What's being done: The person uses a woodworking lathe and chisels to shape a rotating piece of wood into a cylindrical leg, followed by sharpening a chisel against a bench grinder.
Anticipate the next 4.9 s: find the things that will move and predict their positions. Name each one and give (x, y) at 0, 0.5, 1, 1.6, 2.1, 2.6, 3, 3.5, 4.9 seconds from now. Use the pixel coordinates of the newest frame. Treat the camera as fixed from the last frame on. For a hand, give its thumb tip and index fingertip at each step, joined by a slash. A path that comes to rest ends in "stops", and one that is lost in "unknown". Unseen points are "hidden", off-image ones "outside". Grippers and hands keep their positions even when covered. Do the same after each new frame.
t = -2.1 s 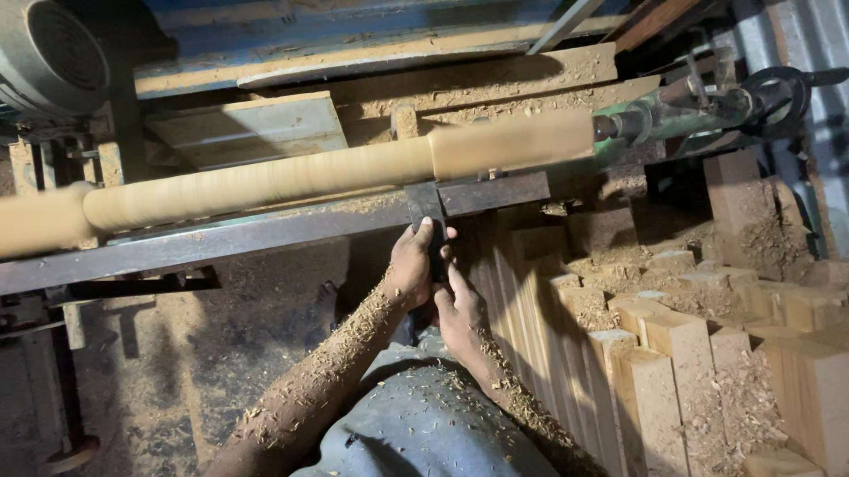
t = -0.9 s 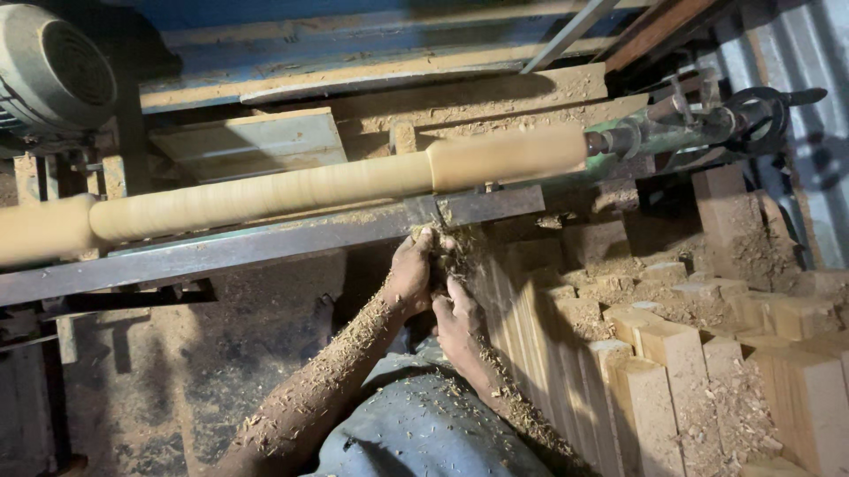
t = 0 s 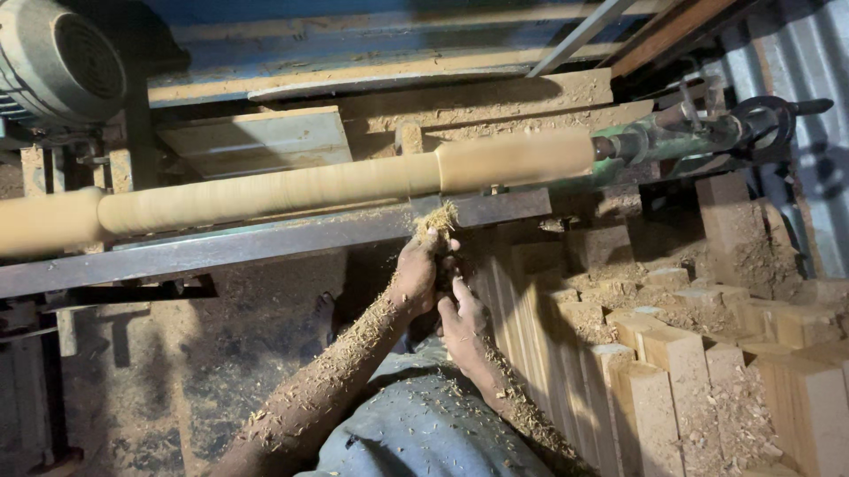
flat metal woodturning chisel: (442, 258) (441, 260) (439, 261) (433, 263) (432, 262) (431, 261) (432, 264) (429, 264) (421, 264)
left hand: (433, 230)/(444, 236) (432, 230)/(448, 240) (431, 235)/(443, 238) (423, 234)/(437, 244) (422, 235)/(440, 249) (421, 235)/(438, 249) (421, 238)/(437, 251) (416, 237)/(435, 252) (405, 236)/(419, 245)
right hand: (443, 298)/(454, 276) (442, 301)/(451, 277) (440, 302)/(448, 281) (433, 303)/(441, 280) (433, 304)/(440, 278) (432, 307)/(440, 280) (432, 308)/(441, 282) (429, 308)/(437, 282) (420, 310)/(429, 281)

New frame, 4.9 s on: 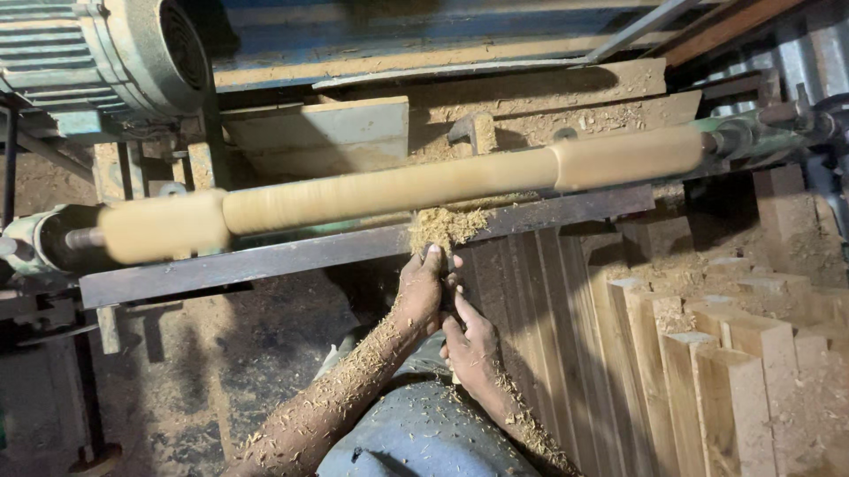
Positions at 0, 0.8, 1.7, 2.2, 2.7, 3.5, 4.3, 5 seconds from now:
flat metal woodturning chisel: (447, 274) (445, 273) (539, 271) (365, 282) (332, 270) stops
left hand: (433, 248)/(446, 256) (428, 245)/(449, 259) (422, 306)/(432, 312) (331, 289)/(352, 293) (319, 232)/(347, 254) (317, 236)/(341, 258) stops
right hand: (446, 320)/(454, 291) (446, 318)/(455, 287) (520, 323)/(539, 295) (378, 324)/(382, 285) (320, 313)/(342, 273) (313, 316)/(333, 273) stops

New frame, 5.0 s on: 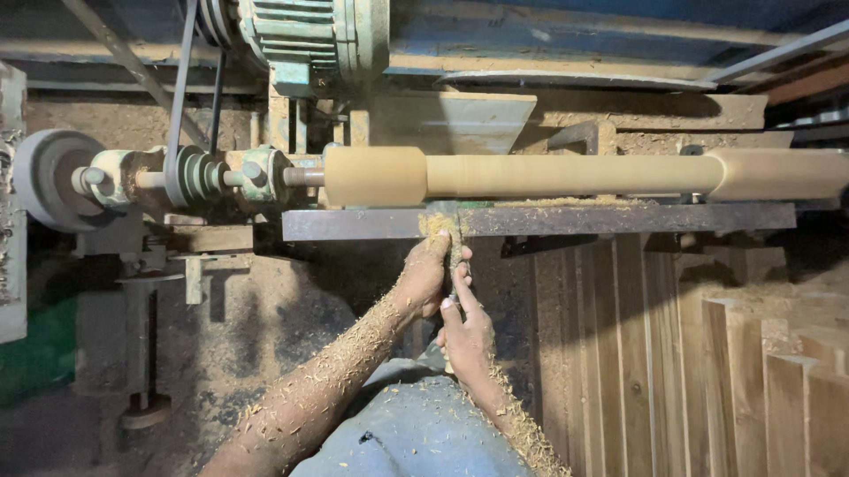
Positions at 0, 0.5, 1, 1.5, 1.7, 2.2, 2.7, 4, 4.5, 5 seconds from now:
flat metal woodturning chisel: (455, 265) (462, 265) (465, 270) (471, 270) (470, 272) (473, 274) (478, 277) (497, 282) (490, 279) (485, 277)
left hand: (442, 231)/(462, 248) (449, 232)/(469, 245) (453, 238)/(472, 254) (460, 237)/(477, 248) (462, 242)/(480, 255) (464, 246)/(485, 266) (474, 249)/(488, 261) (493, 246)/(506, 262) (480, 250)/(498, 262) (475, 248)/(490, 261)
right hand: (445, 304)/(457, 267) (455, 306)/(467, 270) (458, 309)/(466, 278) (465, 310)/(473, 281) (464, 309)/(474, 279) (470, 313)/(478, 282) (475, 313)/(484, 282) (498, 316)/(505, 284) (491, 312)/(498, 279) (483, 314)/(490, 281)

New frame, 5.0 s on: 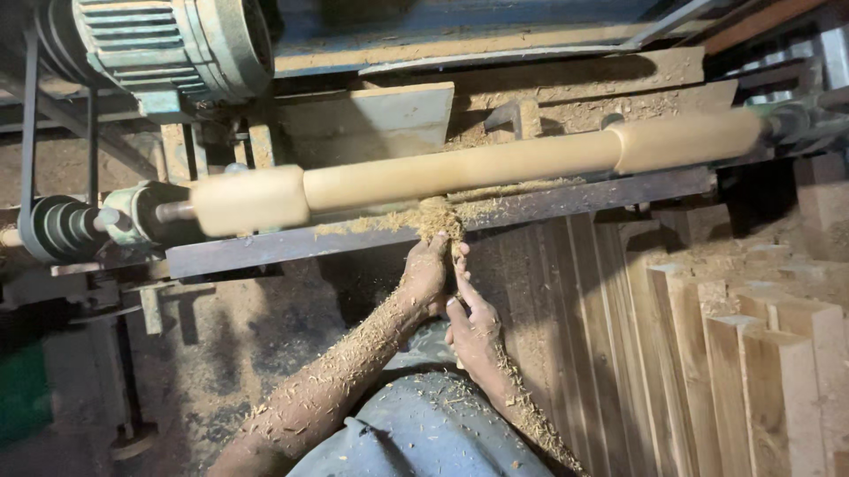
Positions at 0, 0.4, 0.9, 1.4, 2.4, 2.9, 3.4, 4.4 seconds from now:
flat metal woodturning chisel: (451, 264) (446, 261) (440, 257) (525, 255) (384, 270) (383, 266) stops
left hand: (441, 234)/(457, 247) (433, 232)/(451, 244) (430, 224)/(445, 235) (394, 326)/(395, 311) (364, 241)/(387, 243) (363, 237)/(391, 251) (365, 234)/(390, 249) (368, 229)/(393, 246)
right hand: (449, 302)/(456, 268) (447, 301)/(456, 263) (441, 297)/(448, 257) (506, 294)/(528, 264) (402, 312)/(402, 280) (400, 312)/(400, 278) (395, 313)/(399, 277) (393, 311)/(402, 280)

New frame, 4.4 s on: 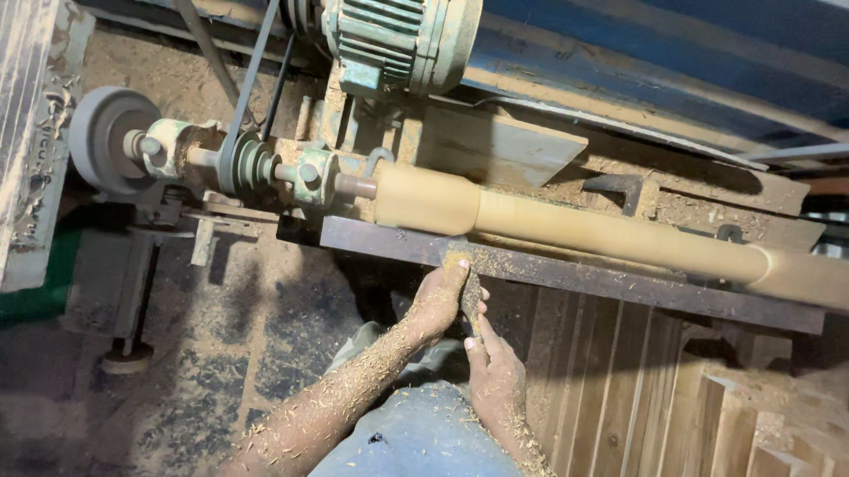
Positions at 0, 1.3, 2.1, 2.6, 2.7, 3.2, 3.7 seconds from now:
left hand: (462, 263)/(479, 282) (462, 265)/(476, 288) (454, 263)/(470, 278) (449, 263)/(471, 285) (448, 264)/(468, 288) (443, 267)/(462, 276) (443, 268)/(460, 279)

